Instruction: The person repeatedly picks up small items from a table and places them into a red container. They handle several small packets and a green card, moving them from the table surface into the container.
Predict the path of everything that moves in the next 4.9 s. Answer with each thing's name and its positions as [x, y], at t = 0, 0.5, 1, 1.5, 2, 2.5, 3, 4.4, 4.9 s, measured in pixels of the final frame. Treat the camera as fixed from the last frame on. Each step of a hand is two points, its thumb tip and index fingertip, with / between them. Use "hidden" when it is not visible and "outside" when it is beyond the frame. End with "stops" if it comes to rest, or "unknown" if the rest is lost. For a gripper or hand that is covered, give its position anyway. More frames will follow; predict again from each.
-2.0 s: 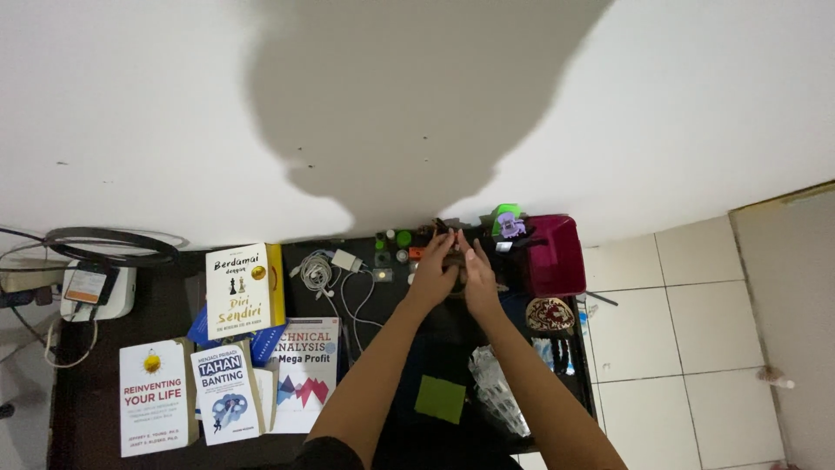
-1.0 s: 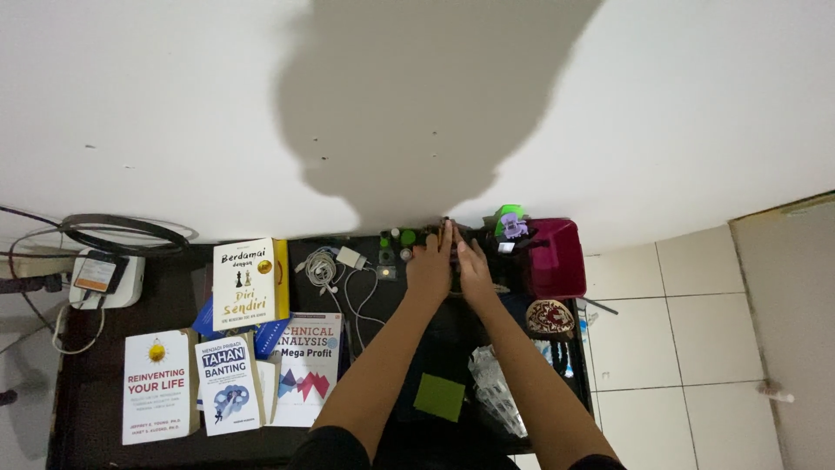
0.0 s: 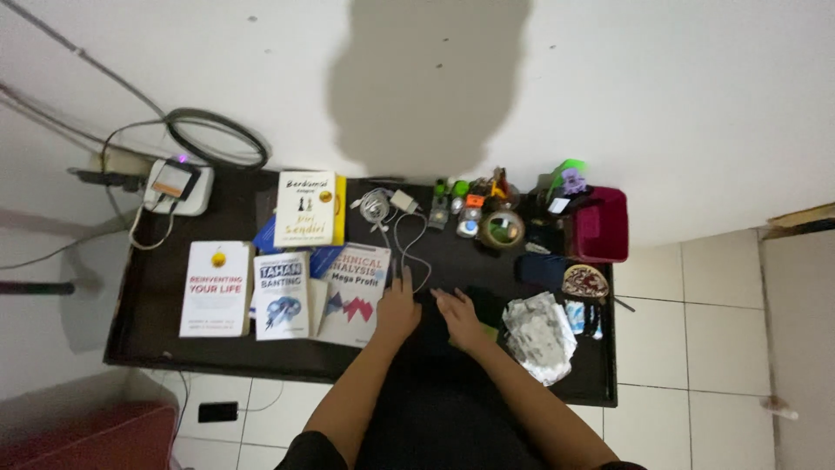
slim black pen: hidden hidden [386, 307] [386, 307] [386, 307] [386, 307] [382, 317] [464, 258] [500, 201]
left hand: [418, 303]/[408, 272] [395, 326]/[401, 311] [388, 334]/[392, 320] [394, 314]/[404, 306] [410, 316]/[410, 317] [412, 325]/[415, 320] [412, 350]/[432, 319] [471, 255]/[473, 240] [484, 229]/[499, 192]
right hand: [442, 296]/[430, 290] [417, 311]/[409, 306] [417, 314]/[411, 309] [427, 327]/[422, 321] [444, 329]/[441, 325] [448, 319]/[442, 316] [453, 309]/[447, 307] [478, 272]/[480, 248] [518, 227]/[510, 207]

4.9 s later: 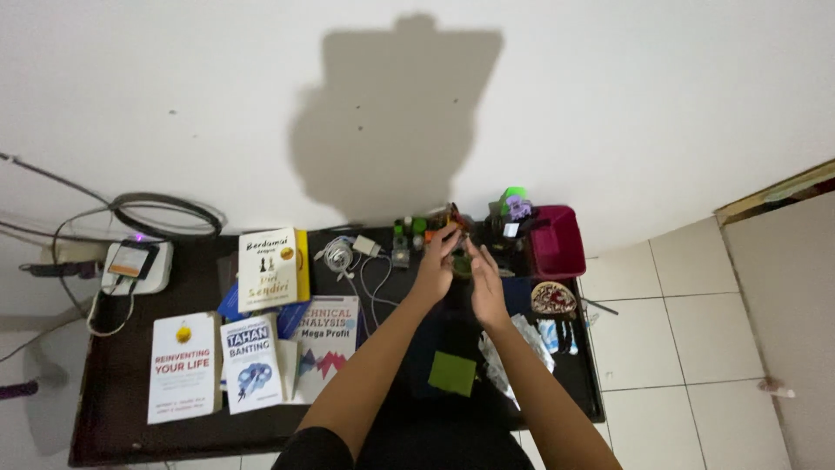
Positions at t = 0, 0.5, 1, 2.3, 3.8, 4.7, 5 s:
slim black pen: [455, 234] [467, 205] [462, 205] [456, 212] hidden hidden hidden
blue and silver pen: hidden hidden hidden hidden [360, 389] [391, 351] [417, 328]
left hand: [449, 262]/[456, 224] [460, 241]/[470, 207] [455, 245]/[465, 206] [415, 286]/[413, 261] [345, 396]/[345, 386] [393, 355]/[396, 345] [417, 330]/[420, 320]
right hand: [476, 256]/[468, 238] [487, 223]/[479, 211] [480, 225]/[473, 209] [465, 273]/[457, 265] [381, 410]/[378, 397] [394, 356]/[399, 349] [420, 332]/[423, 322]

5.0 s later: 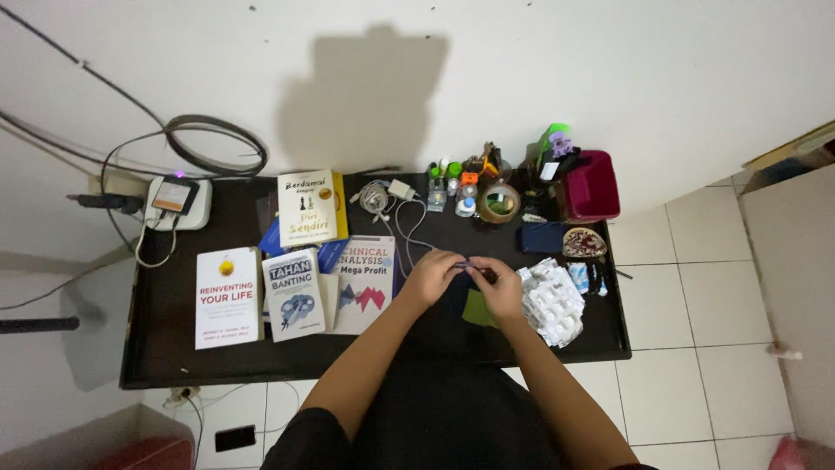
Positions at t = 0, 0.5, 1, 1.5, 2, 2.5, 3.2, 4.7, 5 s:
blue and silver pen: [463, 265] [500, 180] [507, 157] [507, 154] [507, 162] [503, 161] [490, 162] hidden hidden
purple-blue pen: hidden hidden hidden hidden hidden hidden hidden [378, 278] [394, 284]
left hand: [463, 267]/[466, 258] [503, 182]/[496, 172] [508, 163]/[501, 161] [508, 159]/[501, 158] [501, 168]/[500, 162] [494, 170]/[491, 166] [490, 172]/[480, 165] [368, 308]/[362, 300] [364, 312]/[361, 303]
right hand: [467, 268]/[470, 259] [540, 197]/[512, 184] [553, 163]/[518, 153] [547, 159]/[516, 150] [545, 161]/[516, 156] [527, 160]/[507, 160] [529, 170]/[510, 169] [395, 317]/[377, 304] [399, 319]/[390, 316]

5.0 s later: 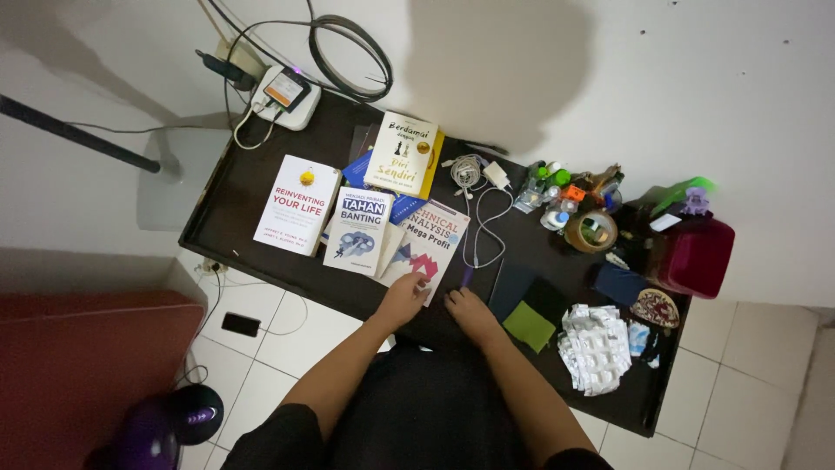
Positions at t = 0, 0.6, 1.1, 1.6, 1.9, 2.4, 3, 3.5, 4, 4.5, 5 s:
light and dark green scouring pads: [536, 315] [536, 315] [536, 315] [536, 315] [536, 315] [536, 315] [536, 315] [536, 315] [545, 328] [533, 325] [520, 330]
dark blue notebook: [513, 290] [513, 290] [513, 290] [513, 290] [513, 290] [513, 290] [513, 290] [513, 290] [517, 302] [506, 300] [490, 299]
purple-blue pen: [467, 277] [488, 274] [600, 254] [665, 218] [655, 214] [637, 219] [639, 211] [619, 202] stops
left hand: [430, 289]/[430, 279] [485, 280]/[493, 272] [587, 264]/[601, 253] [635, 234]/[665, 214] [636, 226]/[659, 208] [639, 227]/[652, 209] [635, 225]/[648, 207] [583, 275]/[587, 265] [512, 311]/[513, 290] [510, 313]/[491, 292] [498, 319]/[472, 296]
right hand: [454, 310]/[447, 302] [487, 277]/[489, 271] [610, 257]/[611, 252] [683, 225]/[682, 219] [670, 214]/[668, 210] [648, 217]/[647, 211] [657, 224]/[660, 212] [611, 281]/[614, 275] [548, 334]/[571, 309] [536, 341]/[555, 309] [533, 341]/[536, 309]

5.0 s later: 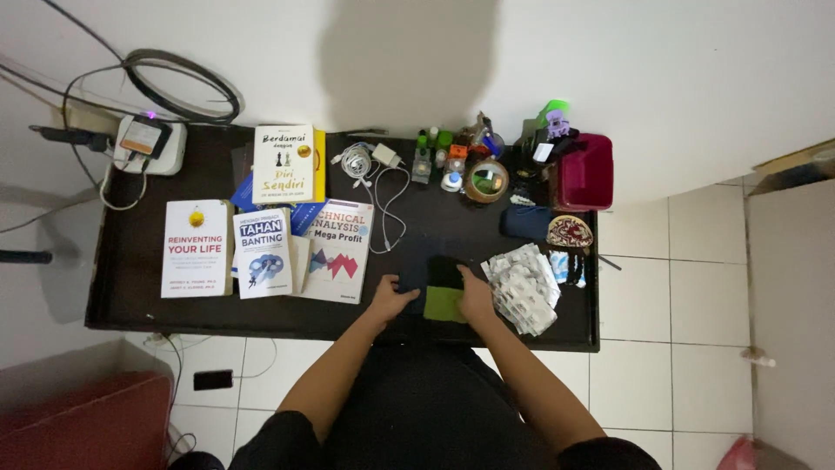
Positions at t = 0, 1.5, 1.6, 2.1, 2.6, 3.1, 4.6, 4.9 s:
red plastic container: [583, 172] [583, 172] [583, 172] [583, 172] [583, 172] [599, 180] [471, 302] [473, 306]
light and dark green scouring pads: [445, 290] [414, 299] [417, 296] [439, 276] [446, 275] [440, 271] [399, 270] [405, 271]
dark blue notebook: [415, 272] [388, 265] [390, 260] [391, 266] stops
left hand: [424, 287]/[399, 275] [409, 314]/[415, 271] [413, 311]/[417, 270] [428, 291]/[439, 261] [430, 291]/[440, 261] [443, 287]/[442, 251] [393, 280]/[384, 242] [412, 271]/[400, 245]
right hand: [464, 296]/[458, 265] [483, 299]/[498, 272] [488, 308]/[501, 270] [506, 305]/[510, 265] [558, 249]/[581, 220] [565, 212]/[587, 211] [487, 307]/[510, 289] [520, 308]/[540, 290]

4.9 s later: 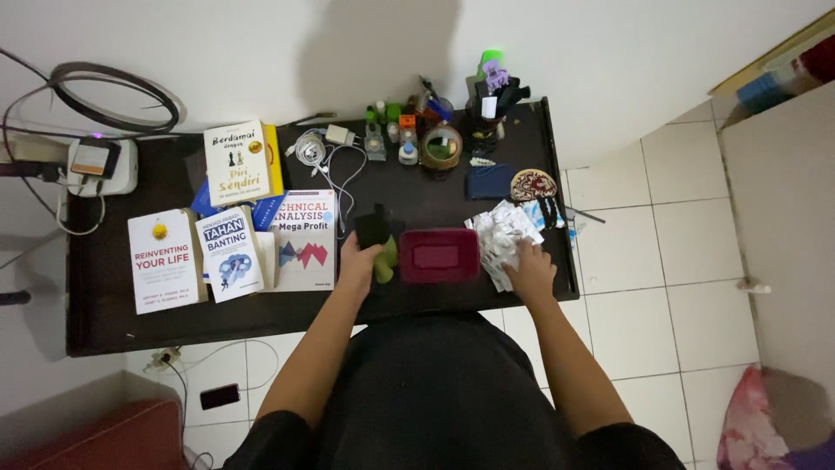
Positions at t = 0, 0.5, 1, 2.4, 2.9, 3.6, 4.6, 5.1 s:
light and dark green scouring pads: [377, 244] [390, 237] [408, 231] [431, 192] [431, 272] [422, 202] [428, 194] [454, 277]
silver blister pack: [519, 235] [527, 228] [489, 214] [425, 240] [379, 212] [406, 180] [388, 200] [381, 207]
left hand: [387, 246]/[372, 223] [384, 217]/[370, 209] [390, 206]/[395, 205] [425, 202]/[430, 195] [356, 186]/[387, 192] [391, 178]/[418, 181] [408, 189]/[427, 185] [347, 185]/[358, 185]
right hand: [503, 265]/[520, 244] [525, 244]/[530, 240] [488, 201]/[481, 188] [445, 212]/[436, 196] [428, 258]/[418, 244] [421, 222]/[400, 199] [429, 222]/[410, 188] [454, 255]/[440, 239]

